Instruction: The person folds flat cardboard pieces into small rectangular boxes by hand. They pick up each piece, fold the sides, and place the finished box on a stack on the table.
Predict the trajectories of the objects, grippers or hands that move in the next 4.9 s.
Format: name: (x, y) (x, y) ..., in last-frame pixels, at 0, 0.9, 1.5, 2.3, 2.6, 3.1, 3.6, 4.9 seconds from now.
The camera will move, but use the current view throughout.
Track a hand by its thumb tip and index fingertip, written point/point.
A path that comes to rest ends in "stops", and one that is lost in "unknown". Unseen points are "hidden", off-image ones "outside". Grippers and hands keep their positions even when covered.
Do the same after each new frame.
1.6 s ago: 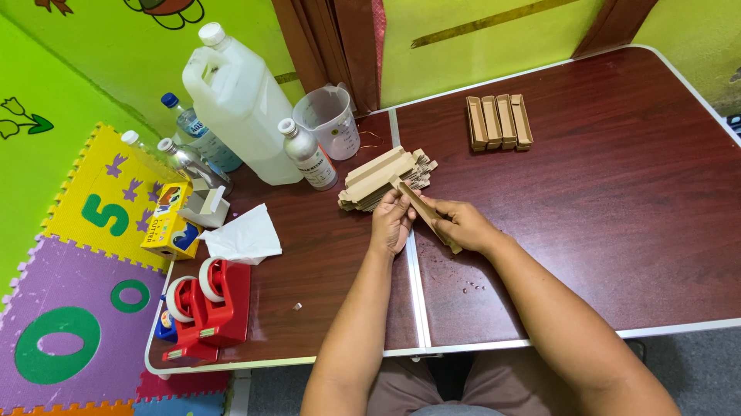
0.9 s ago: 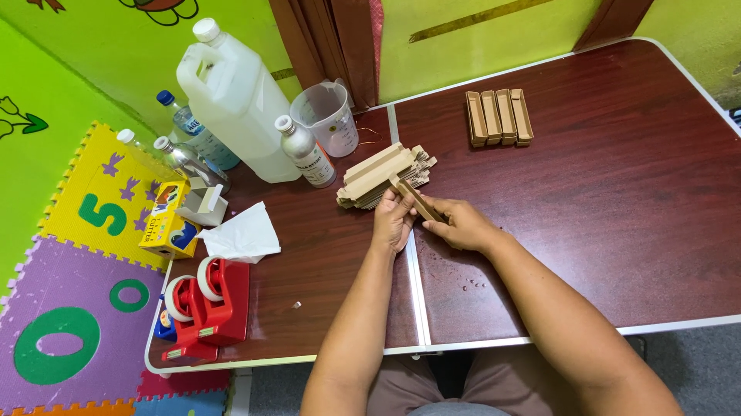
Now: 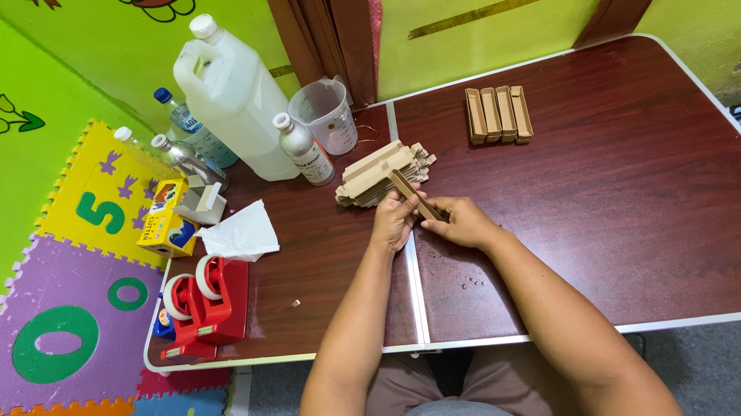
narrow brown cardboard box: (418, 200) (399, 192) (396, 189) (398, 189) (399, 188) (397, 188) (397, 188) (424, 193)
left hand: (419, 195)/(417, 183) (398, 188)/(398, 179) (399, 189)/(399, 180) (402, 189)/(400, 179) (401, 189)/(402, 179) (401, 188)/(406, 178) (403, 190)/(407, 182) (423, 198)/(432, 191)
right hand: (422, 224)/(417, 206) (425, 221)/(423, 204) (433, 210)/(430, 206) (434, 213)/(433, 198) (431, 213)/(433, 194) (423, 209)/(422, 203) (425, 211)/(422, 208) (439, 192)/(444, 170)

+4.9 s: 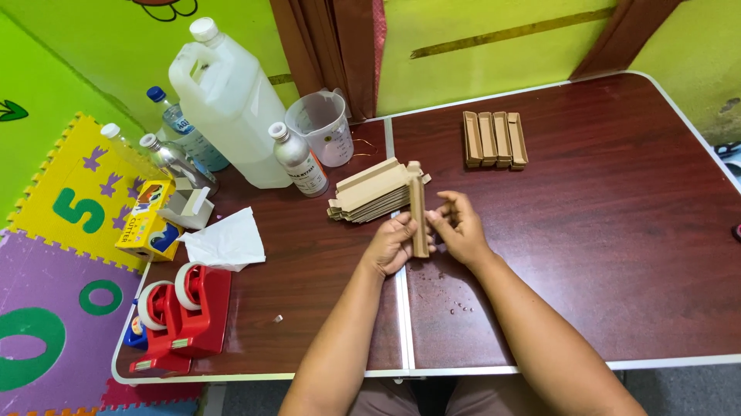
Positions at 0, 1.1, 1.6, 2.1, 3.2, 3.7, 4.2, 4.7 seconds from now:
narrow brown cardboard box: (418, 215) (435, 227) (434, 228) (433, 229) (430, 233) (432, 235) (433, 233) (435, 226)
left hand: (417, 220)/(426, 213) (431, 233)/(442, 226) (430, 231)/(442, 225) (427, 231)/(440, 224) (430, 223)/(441, 217) (431, 226)/(440, 217) stops
right hand: (433, 215)/(440, 193) (448, 204)/(446, 188) (446, 206)/(441, 195) (449, 205)/(451, 186) (446, 207)/(446, 200) (447, 207)/(451, 203) (454, 205)/(453, 207) (455, 207)/(449, 197)

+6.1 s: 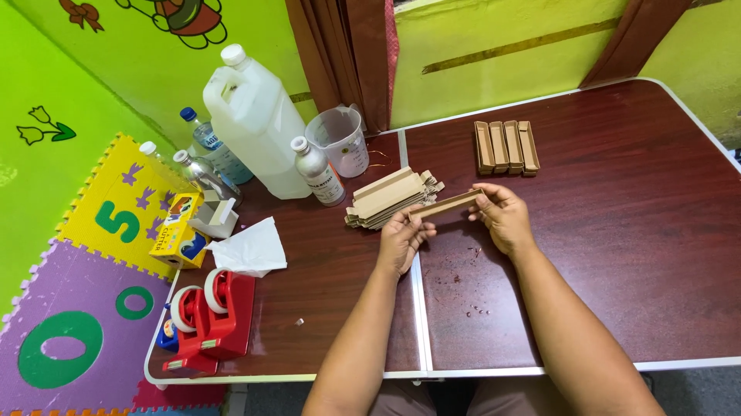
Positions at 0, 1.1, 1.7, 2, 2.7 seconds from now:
narrow brown cardboard box: (446, 205) (435, 204) (431, 206) stops
left hand: (418, 218)/(419, 208) (403, 211)/(396, 198) (397, 211)/(392, 202) (396, 211)/(393, 207) (394, 208)/(386, 199)
right hand: (479, 194)/(476, 184) (468, 205)/(469, 189) (462, 209)/(461, 195) (460, 210)/(458, 196) (456, 211)/(455, 198)

